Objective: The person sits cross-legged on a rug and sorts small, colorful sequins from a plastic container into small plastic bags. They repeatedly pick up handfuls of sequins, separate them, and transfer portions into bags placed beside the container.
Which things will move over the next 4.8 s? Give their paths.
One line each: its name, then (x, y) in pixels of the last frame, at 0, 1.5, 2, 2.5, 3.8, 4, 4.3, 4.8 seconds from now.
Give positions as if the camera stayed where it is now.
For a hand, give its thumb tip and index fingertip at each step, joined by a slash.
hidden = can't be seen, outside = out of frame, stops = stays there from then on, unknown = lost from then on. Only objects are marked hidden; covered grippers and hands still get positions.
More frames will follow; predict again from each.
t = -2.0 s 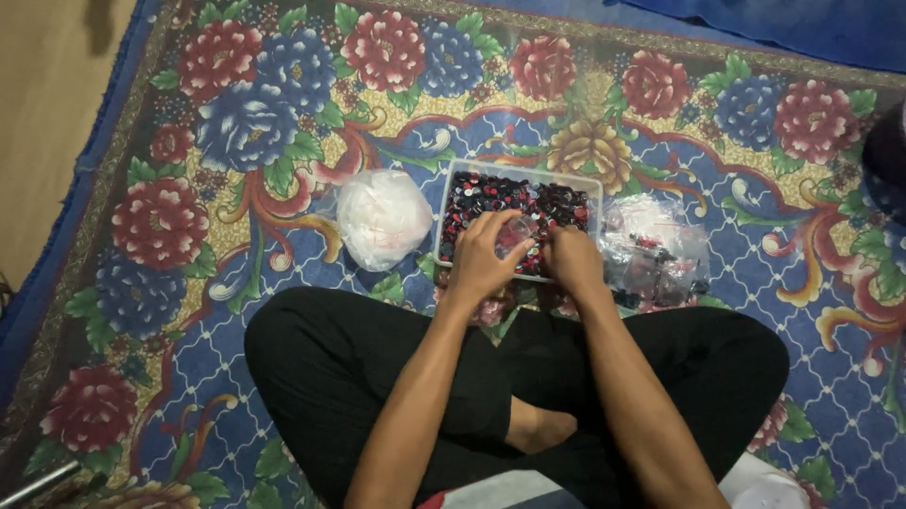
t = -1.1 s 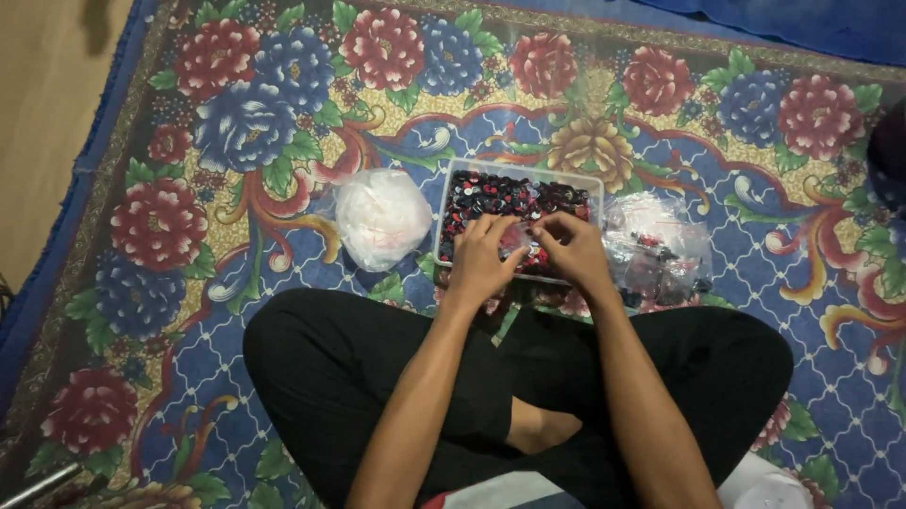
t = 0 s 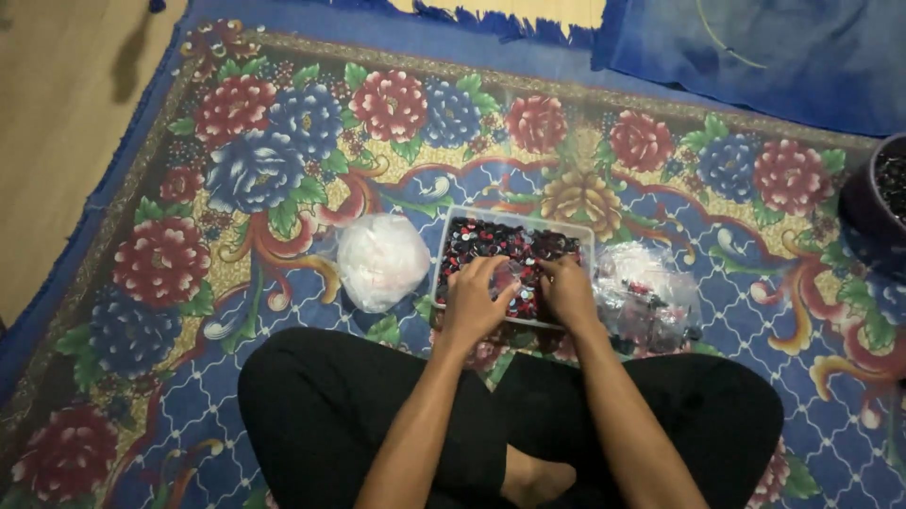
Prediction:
right hand: (544, 280)/(538, 265) (530, 272)/(531, 264) (542, 267)/(543, 261) (538, 276)/(537, 269) (548, 270)/(548, 266) (559, 274)/(562, 271) (542, 283)/(541, 274) (544, 277)/(544, 271)

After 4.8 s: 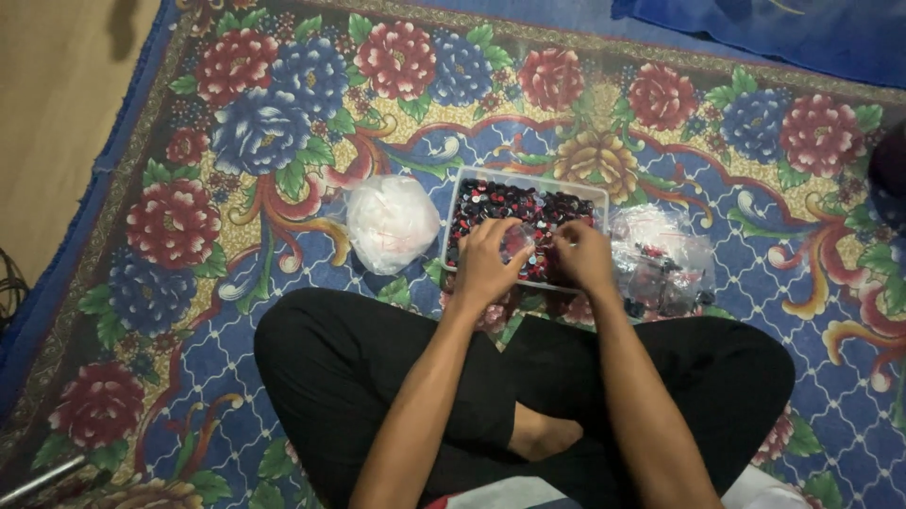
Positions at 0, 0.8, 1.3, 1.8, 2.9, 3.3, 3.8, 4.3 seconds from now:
right hand: (556, 241)/(556, 235) (552, 232)/(555, 226) (554, 236)/(549, 225) (552, 230)/(549, 225) (587, 215)/(586, 212) (589, 226)/(589, 221) (572, 233)/(577, 231) (575, 234)/(577, 234)

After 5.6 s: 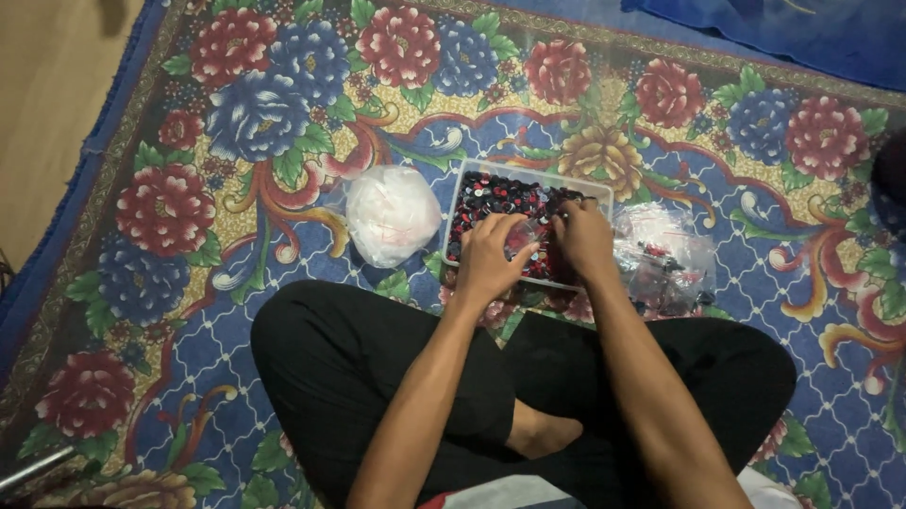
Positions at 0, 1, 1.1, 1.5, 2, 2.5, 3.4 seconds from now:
left hand: (535, 251)/(526, 220) (540, 256)/(540, 226) (539, 254)/(536, 223) (532, 230)/(521, 209) (531, 228)/(518, 209) (537, 256)/(533, 222) (538, 235)/(530, 212)
right hand: (555, 219)/(559, 212) (546, 245)/(543, 236) (553, 234)/(551, 228) (561, 232)/(561, 228) (547, 255)/(552, 251) (555, 235)/(554, 229) (565, 222)/(565, 227)

